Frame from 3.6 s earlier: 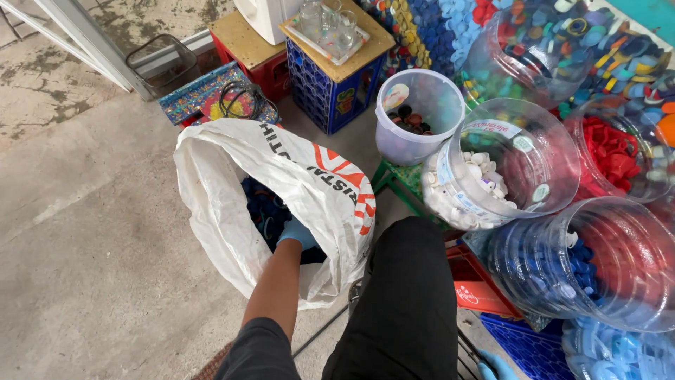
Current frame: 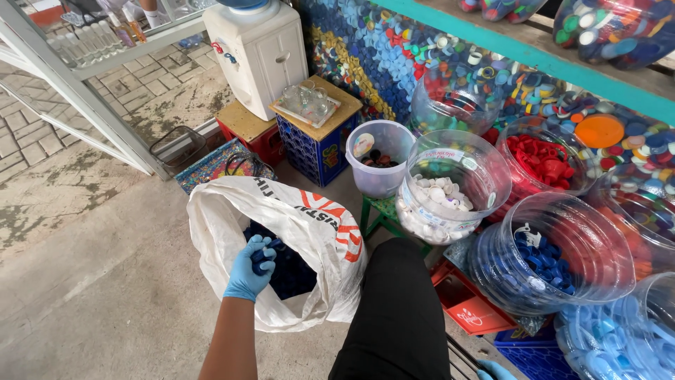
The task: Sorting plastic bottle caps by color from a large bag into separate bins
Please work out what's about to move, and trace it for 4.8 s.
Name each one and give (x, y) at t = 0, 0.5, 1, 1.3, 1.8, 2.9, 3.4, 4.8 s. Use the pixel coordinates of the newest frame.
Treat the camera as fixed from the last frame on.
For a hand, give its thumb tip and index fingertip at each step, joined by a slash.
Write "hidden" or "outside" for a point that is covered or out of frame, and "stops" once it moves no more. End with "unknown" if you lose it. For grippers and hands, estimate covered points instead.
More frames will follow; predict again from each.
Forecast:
handful of dark blue bottle caps: (259, 260) (365, 253) (493, 355) (476, 341) (479, 337) (488, 340) (482, 331) (492, 332)
dark blue bottle cap: hidden hidden hidden (511, 348) (633, 316) hidden hidden hidden
left hand: (264, 244)/(257, 240) (378, 242)/(363, 231) (510, 351)/(504, 340) (488, 330)/(486, 324) (492, 327)/(493, 319) (503, 327)/(505, 322) (495, 315)/(495, 308) (500, 306)/(510, 324)

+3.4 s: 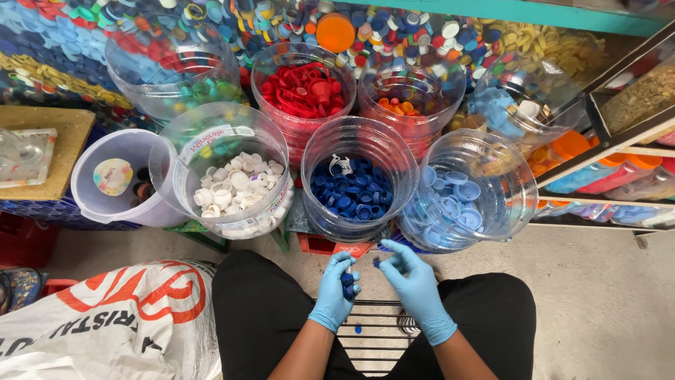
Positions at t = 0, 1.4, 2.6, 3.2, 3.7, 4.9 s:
left hand: (350, 261)/(346, 256) (348, 253)/(362, 264) (348, 253)/(364, 263) (354, 256)/(366, 269) (352, 255)/(367, 270) (352, 256)/(355, 271)
right hand: (383, 263)/(383, 242) (351, 293)/(347, 281) (379, 248)/(372, 229) (359, 305)/(350, 283) (360, 303)/(347, 279) (373, 251)/(374, 231)

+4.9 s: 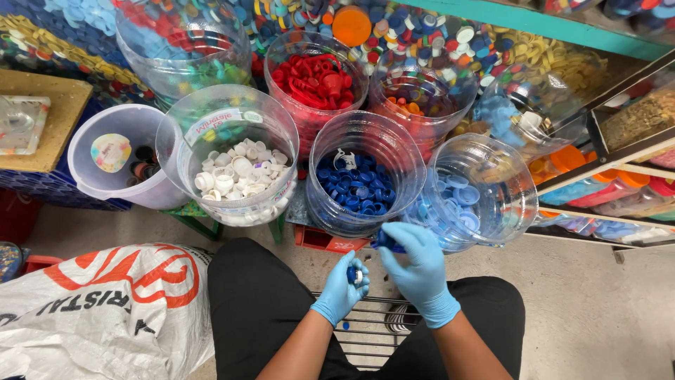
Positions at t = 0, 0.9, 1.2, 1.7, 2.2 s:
left hand: (353, 251)/(356, 266) (362, 254)/(373, 255) (350, 247)/(375, 248) (355, 249)/(375, 258) (371, 280)/(366, 272)
right hand: (382, 245)/(386, 226) (408, 202)/(426, 172) (362, 276)/(354, 250) (390, 244)/(393, 221) (423, 191)/(427, 170)

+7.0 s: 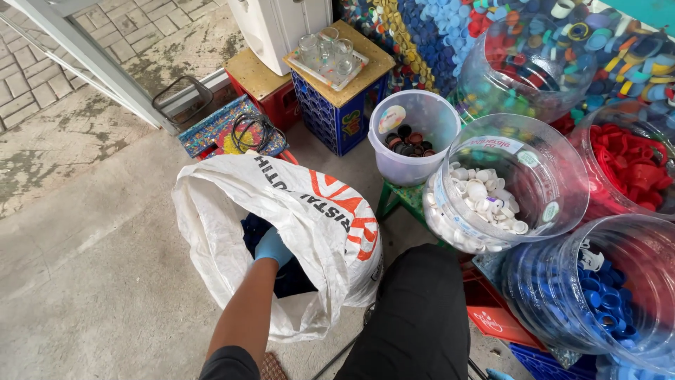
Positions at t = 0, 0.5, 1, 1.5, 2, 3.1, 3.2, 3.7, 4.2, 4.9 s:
handful of mostly blue bottle caps: hidden hidden hidden (277, 252) (300, 221) outside outside outside outside (571, 356)
left hand: (295, 239)/(288, 229) (281, 224)/(283, 228) (269, 226)/(271, 230) (277, 232)/(278, 235) (319, 213)/(317, 225) outside outside outside (673, 361)/(670, 371) (602, 340)/(596, 337)

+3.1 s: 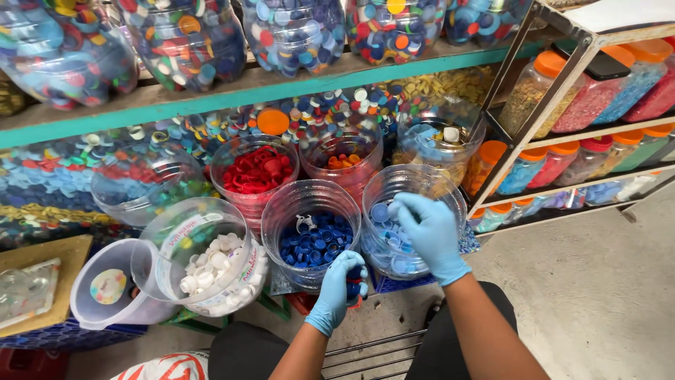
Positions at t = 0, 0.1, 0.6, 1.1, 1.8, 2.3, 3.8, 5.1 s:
handful of mostly blue bottle caps: (354, 283) (353, 281) (347, 277) (329, 284) (313, 296) (305, 293) (305, 285) (298, 304)
light blue bottle cap: (395, 209) (403, 193) hidden hidden hidden hidden hidden hidden
red bottle cap: hidden hidden hidden hidden hidden hidden (307, 268) (257, 166)
left hand: (357, 261)/(362, 263) (351, 264)/(359, 261) (346, 253)/(354, 255) (323, 252)/(337, 252) (311, 272)/(311, 272) (287, 260)/(307, 251) (304, 264)/(306, 260) (296, 273)/(307, 260)
right hand: (396, 205)/(390, 204) (405, 189)/(399, 186) (404, 194)/(414, 163) (329, 275)/(316, 255) (311, 226)/(301, 196) (310, 286)/(290, 274) (310, 226)/(306, 206) (259, 174)/(253, 159)

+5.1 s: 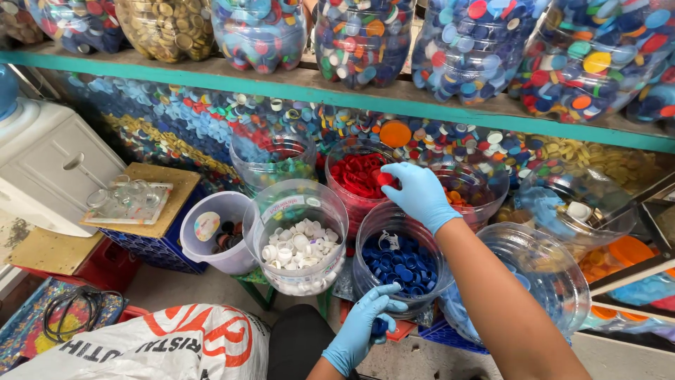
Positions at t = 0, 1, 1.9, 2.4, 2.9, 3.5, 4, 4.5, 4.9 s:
handful of mostly blue bottle caps: (379, 327) (370, 330) (402, 339) (401, 338) (391, 331) (389, 325) (392, 317) (387, 325) (387, 324)
dark blue bottle cap: hidden hidden hidden (411, 331) (422, 262) hidden hidden hidden hidden
dark blue bottle cap: hidden hidden hidden hidden hidden hidden (404, 311) (423, 256) hidden
left hand: (387, 296)/(400, 287) (388, 317)/(397, 291) (411, 324)/(418, 309) (405, 318)/(415, 304) (397, 316)/(402, 295) (396, 312)/(400, 287) stops
right hand: (384, 187)/(382, 170) (392, 181)/(391, 164) (414, 349)/(413, 332) (410, 345)/(409, 317) (422, 275)/(423, 250) (416, 277)/(413, 256) (403, 324)/(396, 307) (422, 265)/(421, 241) (418, 256)/(425, 222)

